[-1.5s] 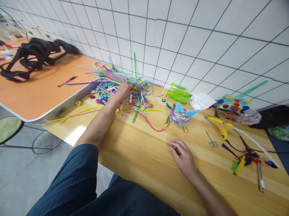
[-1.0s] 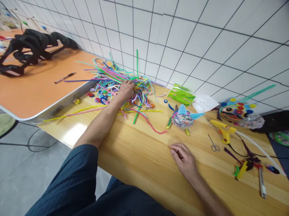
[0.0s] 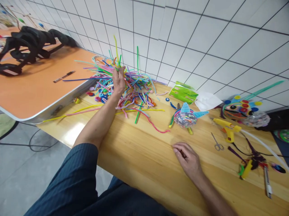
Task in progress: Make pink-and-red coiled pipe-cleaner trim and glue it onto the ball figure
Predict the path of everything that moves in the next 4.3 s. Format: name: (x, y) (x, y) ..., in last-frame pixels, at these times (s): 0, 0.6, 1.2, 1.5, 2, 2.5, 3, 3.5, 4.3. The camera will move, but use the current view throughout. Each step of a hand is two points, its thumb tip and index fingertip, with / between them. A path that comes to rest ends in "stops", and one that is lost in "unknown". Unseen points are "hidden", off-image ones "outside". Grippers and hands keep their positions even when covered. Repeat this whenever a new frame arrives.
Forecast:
dark blue pipe cleaner: hidden hidden hidden (140, 79) (139, 82) (141, 89) (149, 109) (157, 122) (154, 126)
bunch of multicolored pipe cleaners: (119, 78) (116, 78) (114, 77) (113, 76) (114, 76) (116, 78) (118, 81) (117, 79) (119, 82)
left hand: (121, 64)/(124, 68) (114, 64)/(120, 65) (108, 62)/(115, 61) (108, 63)/(115, 61) (112, 65)/(119, 64) (120, 68)/(125, 70) (134, 86)/(135, 84) (135, 80)/(133, 84) (132, 84)/(130, 84)
right hand: (175, 148)/(172, 148) (170, 149)/(167, 148) (143, 88)/(143, 85) (139, 80)/(141, 78) (141, 80)/(139, 83) (147, 90)/(144, 94) (161, 119)/(159, 121) (176, 137)/(173, 139) (169, 142)/(165, 142)

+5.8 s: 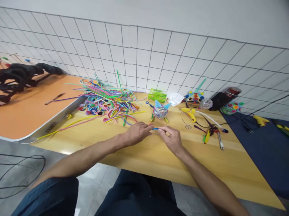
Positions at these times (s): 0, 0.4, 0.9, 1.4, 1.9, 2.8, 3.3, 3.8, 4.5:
dark blue pipe cleaner: (154, 128) (159, 137) (163, 141) (158, 135) (158, 137) (161, 137) (166, 135) (163, 135) (159, 133)
left hand: (150, 133)/(153, 129) (151, 136)/(155, 136) (159, 142)/(162, 142) (150, 136)/(154, 135) (149, 137)/(151, 137) (149, 135)/(152, 135) (148, 133)/(150, 134) stops
right hand: (159, 129)/(157, 131) (178, 140)/(177, 146) (164, 142)/(165, 143) (168, 137)/(169, 140) (175, 138)/(175, 142) (173, 141)/(169, 140) (185, 140)/(180, 140) (169, 140)/(169, 131) (160, 135)/(158, 134)

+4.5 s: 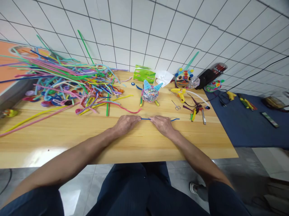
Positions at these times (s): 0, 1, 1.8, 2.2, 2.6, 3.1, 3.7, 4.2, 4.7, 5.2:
dark blue pipe cleaner: (149, 119) (154, 117) (156, 122) (164, 125) (164, 124) (164, 124) (163, 125) (160, 126) (167, 119) (167, 116)
left hand: (139, 120)/(141, 120) (139, 119)/(140, 120) (141, 125)/(143, 125) (142, 125)/(142, 127) (142, 125)/(142, 127) (143, 125)/(142, 128) (142, 125)/(143, 127) (142, 124)/(142, 128) (142, 122)/(140, 126) (141, 123)/(139, 127)
right hand: (151, 120)/(148, 120) (157, 116)/(155, 114) (149, 123)/(145, 123) (148, 125)/(143, 125) (149, 124)/(145, 124) (149, 124)/(145, 124) (149, 124)/(144, 124) (150, 125)/(145, 124) (161, 113)/(161, 109) (160, 112)/(159, 108)

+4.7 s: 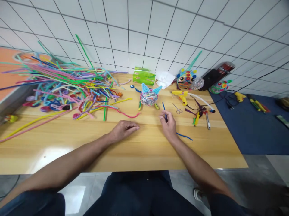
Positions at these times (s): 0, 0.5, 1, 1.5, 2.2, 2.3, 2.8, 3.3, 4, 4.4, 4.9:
dark blue pipe cleaner: (168, 123) (168, 120) (162, 127) (166, 129) (166, 129) (166, 129) (166, 129) (166, 129) (151, 125) (154, 119) (151, 112)
left hand: (139, 127)/(138, 131) (139, 128)/(137, 131) (139, 126)/(138, 130) (146, 151)/(142, 149) (148, 152)/(148, 144) (149, 153)/(148, 142) (152, 140)/(158, 131) (145, 126)/(151, 115) (145, 125)/(143, 124) (145, 122)/(143, 123) (144, 118)/(141, 124)
right hand: (160, 116)/(160, 112) (160, 115)/(159, 112) (145, 122)/(146, 125) (144, 146)/(142, 122) (136, 142)/(132, 134) (136, 141)/(133, 133) (145, 132)/(141, 122) (160, 118)/(149, 114) (155, 124)/(156, 127) (154, 120)/(153, 120) (158, 114)/(158, 116)

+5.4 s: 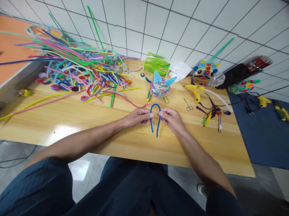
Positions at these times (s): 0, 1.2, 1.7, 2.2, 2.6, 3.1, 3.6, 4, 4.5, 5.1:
dark blue pipe cleaner: (155, 105) (164, 98) (161, 93) (162, 90) (160, 89) (159, 89) (160, 87) (160, 88) (162, 86) (171, 100)
left hand: (157, 116)/(152, 121) (157, 117)/(149, 119) (153, 96)/(146, 100) (156, 93)/(154, 96) (157, 94)/(155, 96) (151, 93)/(149, 95) (152, 94)/(155, 86) (152, 94)/(156, 85) (155, 93)/(153, 93) (170, 107)/(163, 110)
right hand: (157, 112)/(158, 115) (167, 106)/(167, 107) (164, 108)/(162, 96) (164, 105)/(161, 94) (159, 97)/(162, 94) (161, 93)/(161, 92) (161, 91)/(162, 90) (161, 91)/(161, 91) (161, 90)/(164, 91) (171, 108)/(173, 107)

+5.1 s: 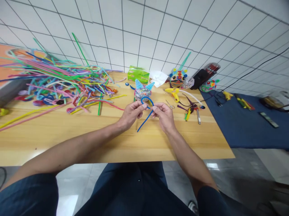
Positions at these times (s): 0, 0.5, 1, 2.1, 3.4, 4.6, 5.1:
dark blue pipe cleaner: (150, 100) (150, 105) (149, 102) (147, 111) (155, 120) (158, 113) (157, 115)
left hand: (149, 105)/(146, 109) (151, 110)/(148, 115) (152, 112)/(148, 115) (150, 110)/(143, 113) (151, 130)/(148, 132) (154, 129)/(152, 132) (154, 126)/(149, 133)
right hand: (151, 106)/(154, 106) (150, 108)/(152, 107) (151, 108)/(153, 106) (150, 110)/(150, 109) (161, 107)/(153, 109) (164, 104)/(159, 103) (164, 104)/(158, 105)

